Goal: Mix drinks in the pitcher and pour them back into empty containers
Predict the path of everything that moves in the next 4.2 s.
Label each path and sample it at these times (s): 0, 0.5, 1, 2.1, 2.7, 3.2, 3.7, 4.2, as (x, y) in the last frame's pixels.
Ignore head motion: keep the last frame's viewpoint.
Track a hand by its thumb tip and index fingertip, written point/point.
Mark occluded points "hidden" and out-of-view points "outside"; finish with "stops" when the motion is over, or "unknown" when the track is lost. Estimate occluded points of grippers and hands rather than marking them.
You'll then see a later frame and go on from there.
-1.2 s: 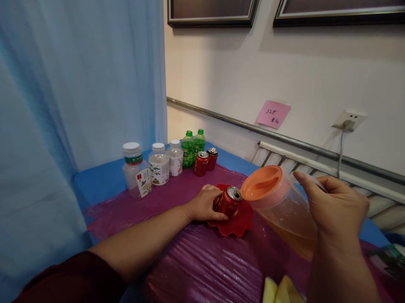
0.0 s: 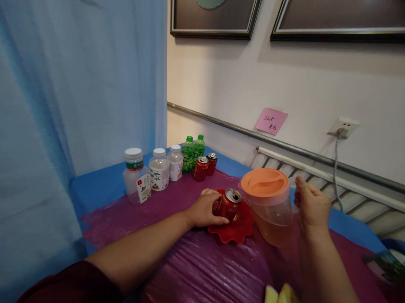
clear pitcher with orange lid: (270, 206) (275, 202) (283, 204) stops
red drink can: (229, 205) (228, 203) (227, 202) (227, 198) (277, 200) outside outside outside
left hand: (229, 226)/(226, 204) (228, 224)/(226, 200) (228, 220)/(226, 197) (226, 213)/(226, 188) (226, 207)/(227, 181) (228, 199)/(227, 179) (226, 195)/(226, 178) (224, 193)/(224, 181)
right hand: (297, 177)/(299, 195) (315, 186)/(307, 201) (323, 187)/(321, 195) (223, 206)/(230, 189) (262, 199)/(275, 186) outside outside (384, 277)/(389, 264)

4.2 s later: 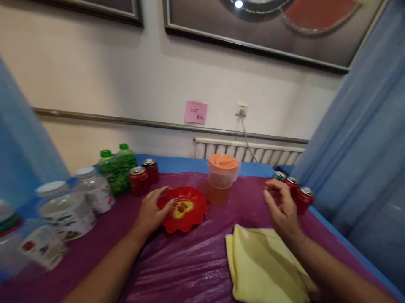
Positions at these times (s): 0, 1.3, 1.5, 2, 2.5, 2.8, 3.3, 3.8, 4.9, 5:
red drink can: (139, 180) (139, 180) (139, 180) (139, 180) (139, 179) (140, 179) (176, 189) (196, 195) (178, 196) (177, 195)
left hand: (173, 199)/(170, 188) (153, 191)/(148, 190) (153, 191)/(149, 190) (156, 187)/(153, 189) (146, 181)/(143, 170) (146, 180)/(142, 173) (183, 185)/(175, 176) (196, 208)/(192, 179) (185, 206)/(178, 187) (183, 205)/(177, 187)
right hand: (266, 194)/(267, 185) (191, 224)/(182, 224) (191, 225)/(181, 226) (191, 225)/(182, 226) (190, 224)/(181, 224) (191, 222)/(183, 220) (181, 221)/(196, 190) (185, 215)/(198, 189) (232, 162)/(232, 151) (245, 154)/(246, 152)

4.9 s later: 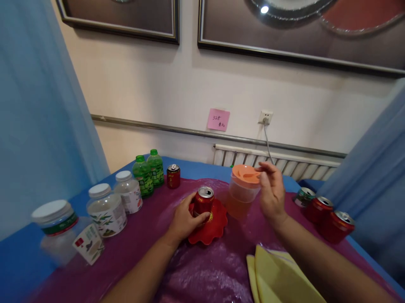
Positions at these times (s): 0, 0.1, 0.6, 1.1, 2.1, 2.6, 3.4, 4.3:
left hand: (209, 213)/(201, 193) (207, 212)/(200, 193) (203, 212)/(199, 194) (203, 213)/(198, 194) (208, 221)/(204, 198) stops
right hand: (262, 175)/(262, 164) (274, 166)/(273, 164) (260, 170)/(258, 180) unknown

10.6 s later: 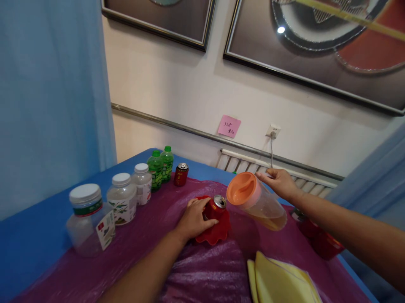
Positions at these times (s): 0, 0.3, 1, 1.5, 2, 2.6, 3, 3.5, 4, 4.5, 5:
clear pitcher with orange lid: (255, 201) (255, 201) (255, 201) (255, 201) (255, 202) (254, 203) (254, 203) (253, 204) (249, 206) (257, 207) (264, 210)
left hand: (215, 223)/(215, 201) (215, 223)/(214, 201) (215, 223)/(215, 201) (215, 223)/(214, 201) (215, 223)/(214, 200) (215, 223)/(214, 201) (215, 223)/(214, 201) (215, 224)/(214, 201) (215, 223)/(214, 200) (213, 215)/(209, 196) (216, 214)/(211, 195)
right hand: (255, 174)/(274, 181) (255, 174)/(274, 181) (255, 174)/(274, 181) (254, 174)/(274, 182) (255, 175)/(273, 183) (254, 176)/(272, 184) (254, 176)/(272, 184) (253, 178)/(271, 186) (257, 182)/(271, 193) (280, 188)/(282, 202) (298, 202)/(290, 208)

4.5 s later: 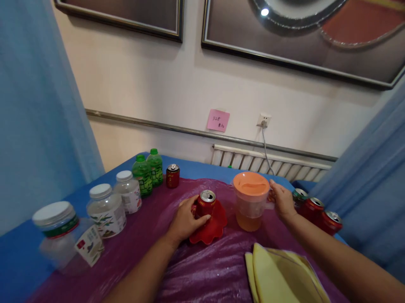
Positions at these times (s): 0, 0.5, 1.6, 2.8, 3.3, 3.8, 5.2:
clear pitcher with orange lid: (251, 201) (259, 203) (261, 200) stops
red drink can: (205, 205) (208, 204) (221, 215) (348, 238) (349, 246) stops
red drink can with dark rim: (173, 175) (173, 175) (173, 175) (173, 175) (173, 175) (173, 175) (212, 217)
left hand: (206, 215)/(201, 196) (209, 214)/(203, 195) (215, 229)/(216, 203) (206, 205)/(205, 196) (205, 208)/(206, 201) (196, 204)/(197, 199) (214, 231)/(214, 204)
right hand: (271, 180)/(274, 194) (291, 192)/(284, 198) (215, 226)/(220, 204) (339, 231)/(357, 234) (320, 252)/(325, 246) (188, 189)/(188, 178) (219, 225)/(215, 194)

